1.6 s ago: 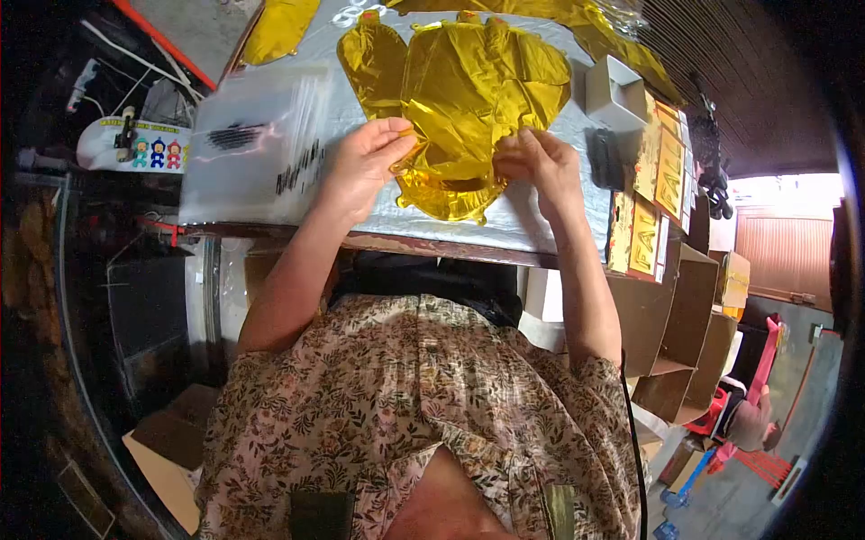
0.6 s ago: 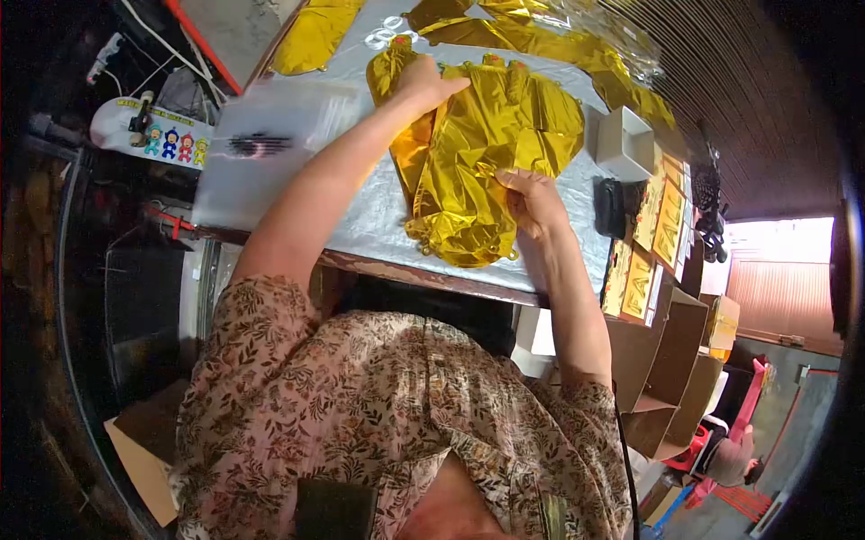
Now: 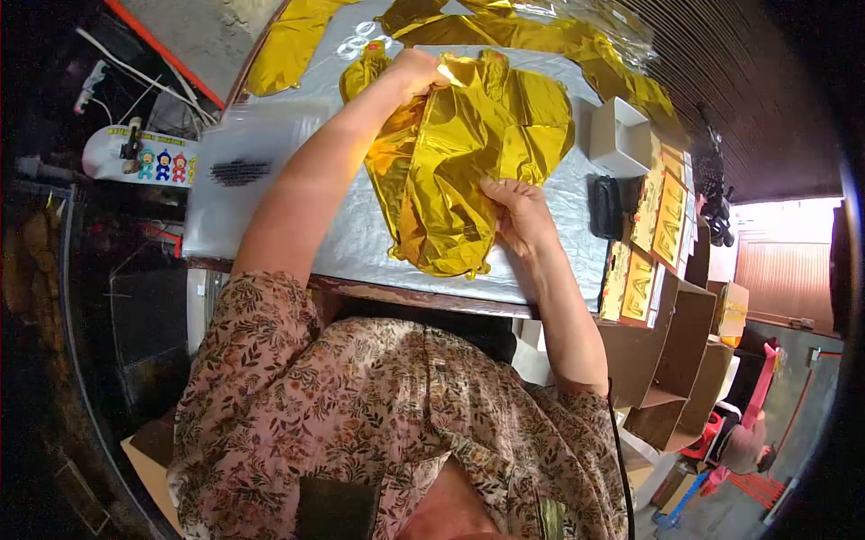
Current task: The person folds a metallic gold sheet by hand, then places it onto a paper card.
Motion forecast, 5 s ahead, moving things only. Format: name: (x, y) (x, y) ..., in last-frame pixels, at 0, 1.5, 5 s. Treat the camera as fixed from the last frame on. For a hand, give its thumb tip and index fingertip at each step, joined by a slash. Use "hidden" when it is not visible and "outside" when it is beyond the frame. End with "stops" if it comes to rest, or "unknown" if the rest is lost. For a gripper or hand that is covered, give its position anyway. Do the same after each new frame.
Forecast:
gold foil letter balloon: (457, 165) (474, 172) (456, 161)
right hand: (486, 183)/(492, 193) (496, 224)/(503, 222) (442, 246)/(435, 211)

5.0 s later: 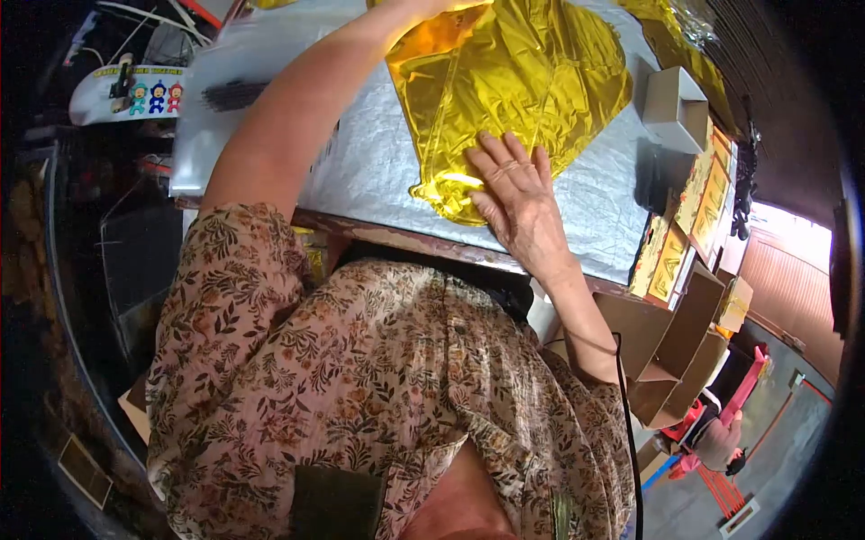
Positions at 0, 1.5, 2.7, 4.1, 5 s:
gold foil letter balloon: (503, 94) (494, 117) (500, 104) (490, 115) (497, 98)
left hand: outside (455, 111)/(449, 97) (458, 183)/(453, 145) (443, 128)/(437, 120) (452, 138)/(458, 114)
right hand: (480, 191)/(477, 150) (562, 78)/(570, 56) (565, 77)/(572, 59) unknown

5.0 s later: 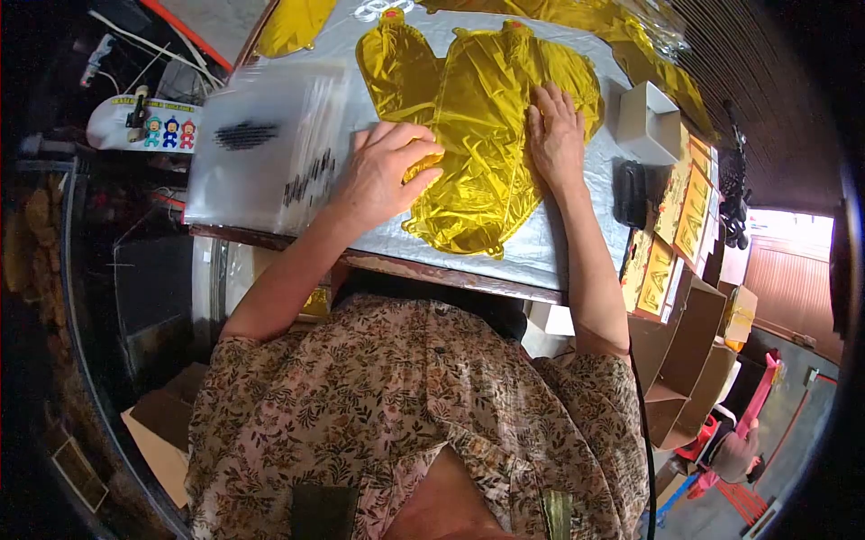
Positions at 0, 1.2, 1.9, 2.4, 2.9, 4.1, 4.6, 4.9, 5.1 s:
gold foil letter balloon: (478, 135) (483, 109) stops
gold foil letter balloon: hidden (684, 78) (687, 94) (713, 88) (638, 15) hidden hidden hidden (568, 89)
left hand: (432, 173)/(436, 151) (704, 120)/(704, 114) (704, 113)/(694, 93) (715, 78)/(700, 64) outside unknown
right hand: (532, 108)/(539, 87) (731, 230)/(726, 221) (728, 199)/(727, 190) (718, 130)/(723, 128) (719, 140)/(721, 146) unknown

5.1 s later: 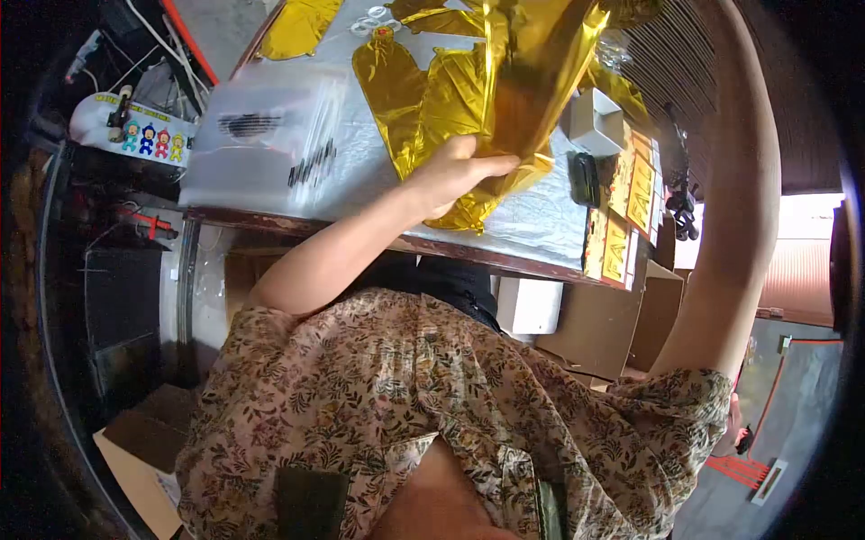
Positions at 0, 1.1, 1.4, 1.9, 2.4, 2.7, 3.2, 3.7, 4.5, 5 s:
gold foil letter balloon: (534, 84) (472, 126) (469, 131) (460, 139) (452, 138) (452, 141) (451, 142) (450, 145) (458, 137) (455, 136)
left hand: (510, 156)/(514, 150) (452, 143)/(451, 144) (447, 138)/(447, 148) (421, 151)/(415, 152) (411, 167)/(399, 165) stops
right hand: outside (514, 161)/(509, 117) (498, 164)/(493, 140) (491, 156)/(487, 146) (492, 163)/(491, 158) (493, 165)/(492, 156) (479, 187)/(464, 168) (488, 199)/(467, 184) (472, 179)/(473, 150) (468, 180)/(471, 151)

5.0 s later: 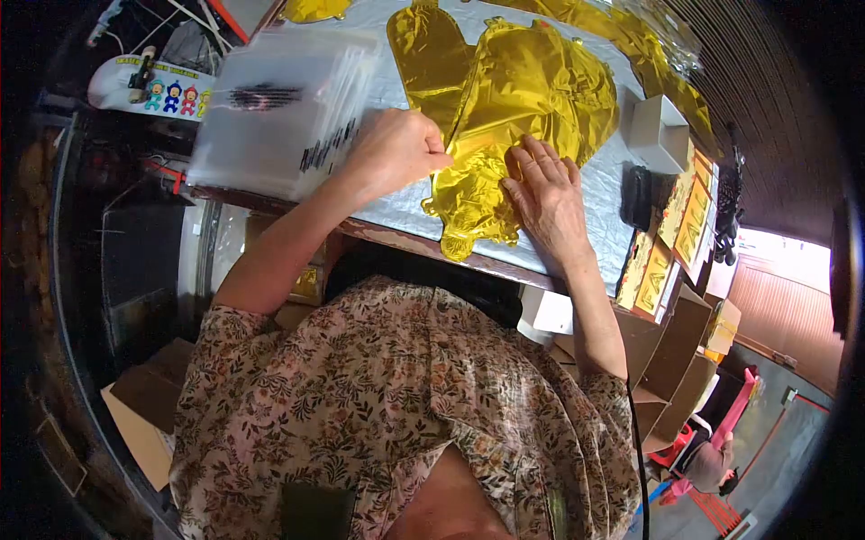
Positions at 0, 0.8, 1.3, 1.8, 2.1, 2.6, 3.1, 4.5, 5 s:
gold foil letter balloon: (503, 130) (514, 131) (515, 127) (509, 118) (502, 123) (502, 125) (507, 123) (517, 116) (515, 115)
gold foil balloon with red valve: (431, 62) (431, 62) (431, 62) (431, 62) (434, 56) (441, 59) (459, 52) (480, 95) (482, 103)
left hand: (445, 160)/(431, 153) (493, 146)/(497, 125) (489, 150)/(494, 126) (482, 133)/(480, 115) (429, 87)/(398, 80) (449, 75)/(406, 53) (472, 55)/(403, 20) (492, 90)/(503, 69) (492, 91)/(507, 69)

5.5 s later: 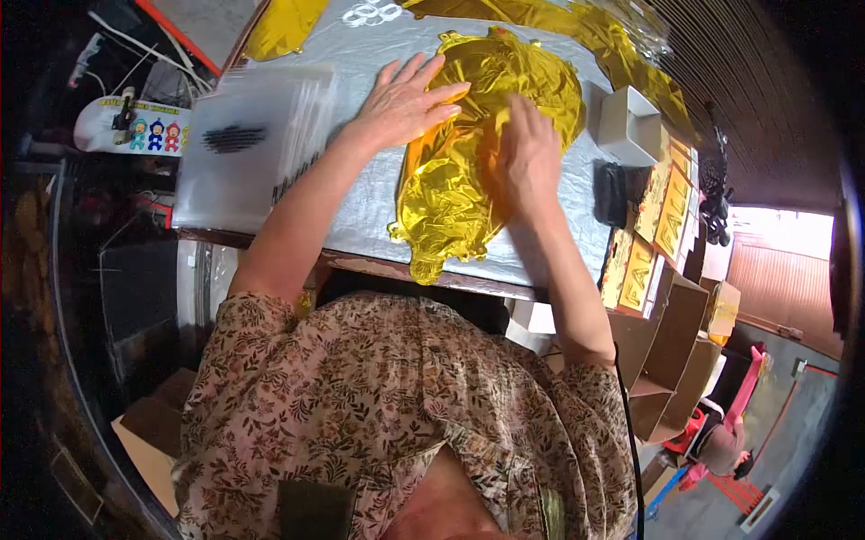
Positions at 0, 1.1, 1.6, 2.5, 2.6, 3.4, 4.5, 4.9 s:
gold foil balloon with red valve: (443, 124) (447, 109) (469, 100) (392, 82) (381, 64) (381, 64) (381, 64) (393, 84)
left hand: (451, 109)/(465, 83) (442, 91)/(442, 65) (475, 118)/(461, 87) (375, 82)/(354, 57) (411, 102)/(396, 82) (442, 113)/(421, 118) (423, 109)/(418, 92) (380, 86)/(368, 68)
right hand: (504, 130)/(510, 94) (512, 109)/(532, 87) stops

